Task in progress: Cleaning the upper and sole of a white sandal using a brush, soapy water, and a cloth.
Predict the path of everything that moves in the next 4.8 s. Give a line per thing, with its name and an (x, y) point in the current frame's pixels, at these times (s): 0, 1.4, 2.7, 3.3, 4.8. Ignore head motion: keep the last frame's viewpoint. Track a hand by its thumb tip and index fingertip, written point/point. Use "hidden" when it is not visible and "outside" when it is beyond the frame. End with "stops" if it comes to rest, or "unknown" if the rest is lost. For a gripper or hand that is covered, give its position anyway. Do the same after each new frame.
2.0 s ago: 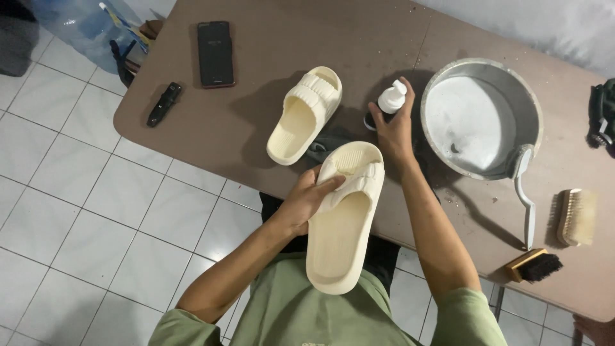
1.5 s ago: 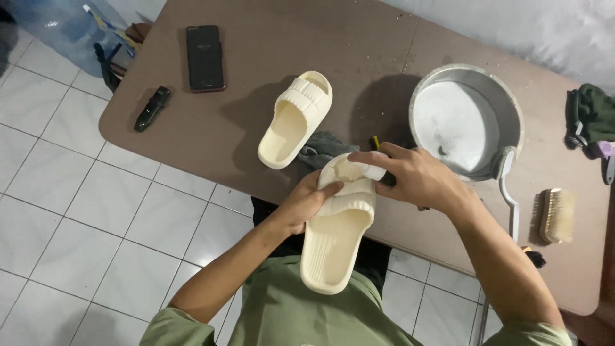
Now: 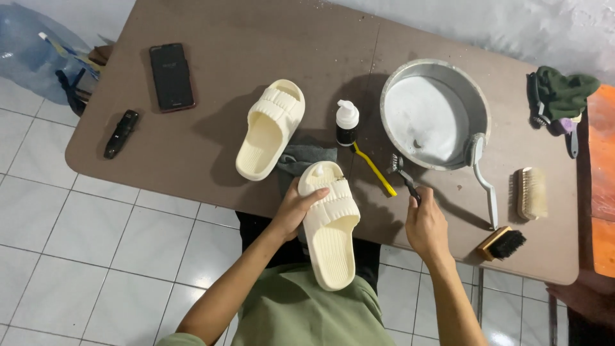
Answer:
cream slide sandal: (329, 224) (349, 234) (349, 229) (352, 222) (350, 229)
small black-handled brush: (407, 180) (373, 185) (370, 200) (390, 190) (377, 206)
left hand: (331, 186)/(316, 180) (354, 216)/(342, 181) (355, 221)/(340, 179) (358, 221)/(343, 183) (358, 226)/(348, 199)
right hand: (414, 201)/(416, 195) (358, 189)/(374, 180) (350, 200)/(368, 197) (370, 186)/(386, 187) (354, 201)/(373, 201)

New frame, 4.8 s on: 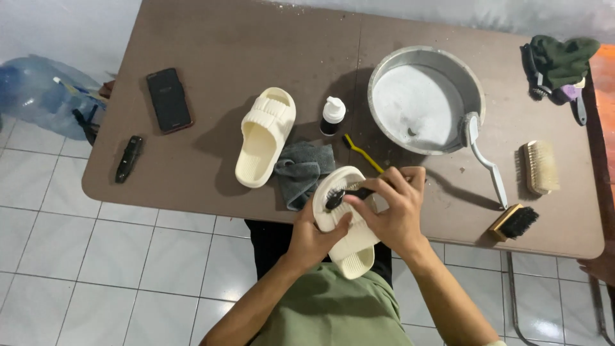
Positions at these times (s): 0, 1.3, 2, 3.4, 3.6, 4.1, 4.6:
cream slide sandal: (346, 221) (328, 223) (293, 245) (313, 247) (307, 230) (311, 242) (314, 242)
small black-handled brush: (357, 193) (396, 169) (394, 183) (394, 183) (394, 183) (394, 183) (402, 175)
dark gray cloth: (303, 171) (303, 171) (296, 160) (317, 191) (350, 168) (312, 142) (316, 167)
left hand: (353, 216)/(342, 192) (328, 216)/(312, 189) (289, 218)/(282, 198) (311, 217)/(301, 183) (304, 209)/(292, 178) (298, 203)/(300, 180) (293, 204)/(289, 177)
right hand: (345, 193)/(363, 190) (380, 166)/(398, 168) (319, 174)/(311, 164) (348, 186)/(345, 181) (372, 163)/(373, 155) (328, 167)/(327, 158) (408, 190)/(418, 177)

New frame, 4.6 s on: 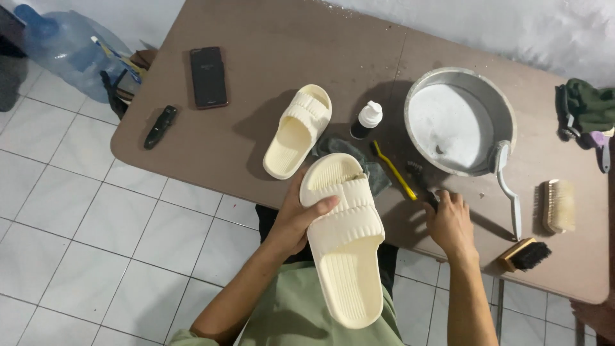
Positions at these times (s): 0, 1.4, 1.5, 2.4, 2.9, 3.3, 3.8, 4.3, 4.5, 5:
cream slide sandal: (343, 236) (356, 251) (357, 252) (363, 257) (367, 261) (369, 263) (355, 253) (352, 251) stops
small black-handled brush: (426, 189) (402, 190) (408, 186) (423, 194) (442, 188) (441, 190) (454, 194) (448, 203) stops
dark gray cloth: (356, 161) (356, 161) (356, 161) (356, 161) (356, 161) (356, 161) (356, 161) (348, 161) (385, 178) (365, 191)
left hand: (332, 195)/(325, 170) (359, 224)/(359, 199) (360, 225)/(361, 205) (369, 228)/(366, 211) (377, 234)/(372, 211) (376, 238)/(374, 215) (357, 227)/(359, 209) (353, 223)/(353, 204) (353, 222)/(352, 202) (350, 228)/(355, 208)
right hand: (427, 205)/(438, 194) (388, 197)/(402, 182) (393, 191)/(408, 183) (393, 200)/(410, 193) (407, 193)/(423, 186) (406, 196)/(421, 186) (436, 189)/(448, 195) (371, 180)/(373, 167) (387, 197)/(398, 185) (359, 209)/(361, 205)

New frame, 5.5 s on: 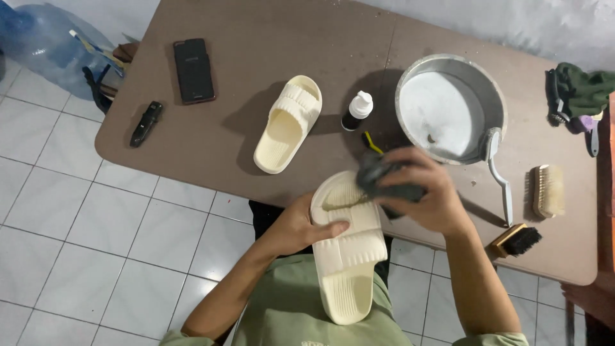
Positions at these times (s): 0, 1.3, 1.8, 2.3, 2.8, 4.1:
cream slide sandal: (347, 246) (334, 215) (333, 204) (314, 170) (300, 166) (330, 168)
small black-handled brush: hidden (433, 188) (464, 170) (447, 140) (454, 140) (370, 152)
dark gray cloth: (386, 183) (372, 156) stops
left hand: (348, 224)/(353, 203) (291, 149)/(348, 163) (281, 145)/(345, 143) (263, 133)/(330, 116) (250, 130)/(312, 119) (320, 129)/(324, 138)
right hand: (376, 201)/(380, 183) (432, 201)/(444, 185) (455, 184)/(461, 174) (445, 146)/(448, 141) (462, 150)/(460, 148) (375, 161)/(358, 154)

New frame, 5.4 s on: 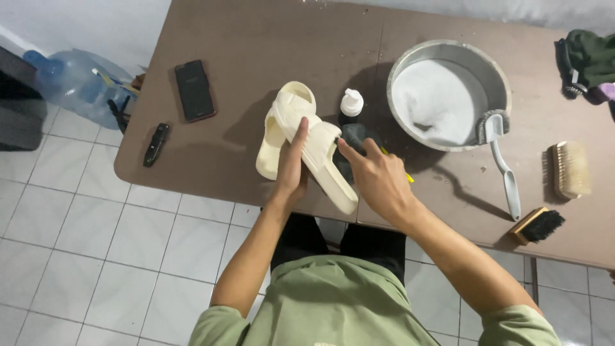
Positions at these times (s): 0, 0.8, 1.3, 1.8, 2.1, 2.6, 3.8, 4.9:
cream slide sandal: (317, 154) (311, 145) (303, 144) (296, 135) (293, 136) (275, 138) (318, 161) (276, 152)
small black-handled brush: (348, 149) hidden hidden hidden (330, 152) (426, 174) (414, 173) (417, 165)
left hand: (309, 111)/(309, 118) (299, 105)/(313, 116) (290, 112)/(311, 116) (276, 110)/(294, 108) (267, 109)/(294, 107) (243, 101)/(274, 95) (293, 122)/(304, 115) (235, 117)/(272, 102)
right hand: (360, 159)/(341, 147) (345, 167)/(330, 159) (336, 153)/(323, 143) (334, 160)/(319, 152) (334, 163)/(319, 153) (421, 175)/(427, 166) (310, 166)/(310, 152) (416, 174)/(430, 167)

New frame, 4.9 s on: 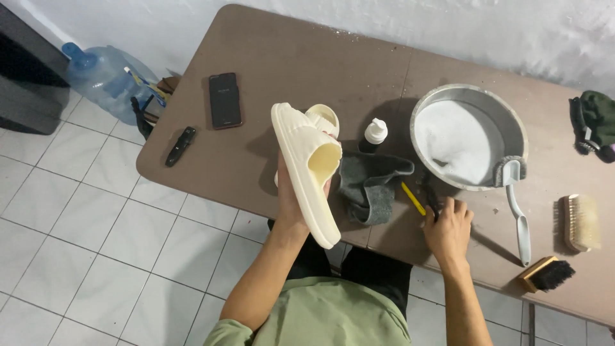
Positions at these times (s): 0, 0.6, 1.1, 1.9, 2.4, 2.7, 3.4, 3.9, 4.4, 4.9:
cream slide sandal: (307, 172) (328, 176) (347, 188) (287, 162) (305, 175) (305, 180) (333, 195) (327, 210) (305, 196) (356, 199)
small black-handled brush: (433, 201) (418, 218) (409, 217) (388, 215) (434, 203) (445, 211) stops
dark gray cloth: (370, 184) (370, 184) (370, 184) (370, 184) (370, 184) (369, 186) (361, 189) (355, 192) (364, 200) (387, 167)
left hand: (275, 135)/(308, 125) (299, 141)/(331, 134) (326, 155)/(334, 150) (259, 134)/(276, 132) (277, 136)/(304, 136) (276, 140)/(307, 132) (306, 162)/(305, 151) (278, 170)/(298, 162) (283, 162)/(315, 149) (303, 173)/(349, 160)
right hand: (429, 209)/(443, 204) (422, 231)/(418, 207) (371, 195)/(368, 198) (378, 215)/(370, 206) (426, 204)/(440, 200) (388, 195)/(388, 196) (341, 196)/(324, 184) (339, 226)/(321, 213) (386, 187)/(386, 176) (385, 199)/(388, 188)

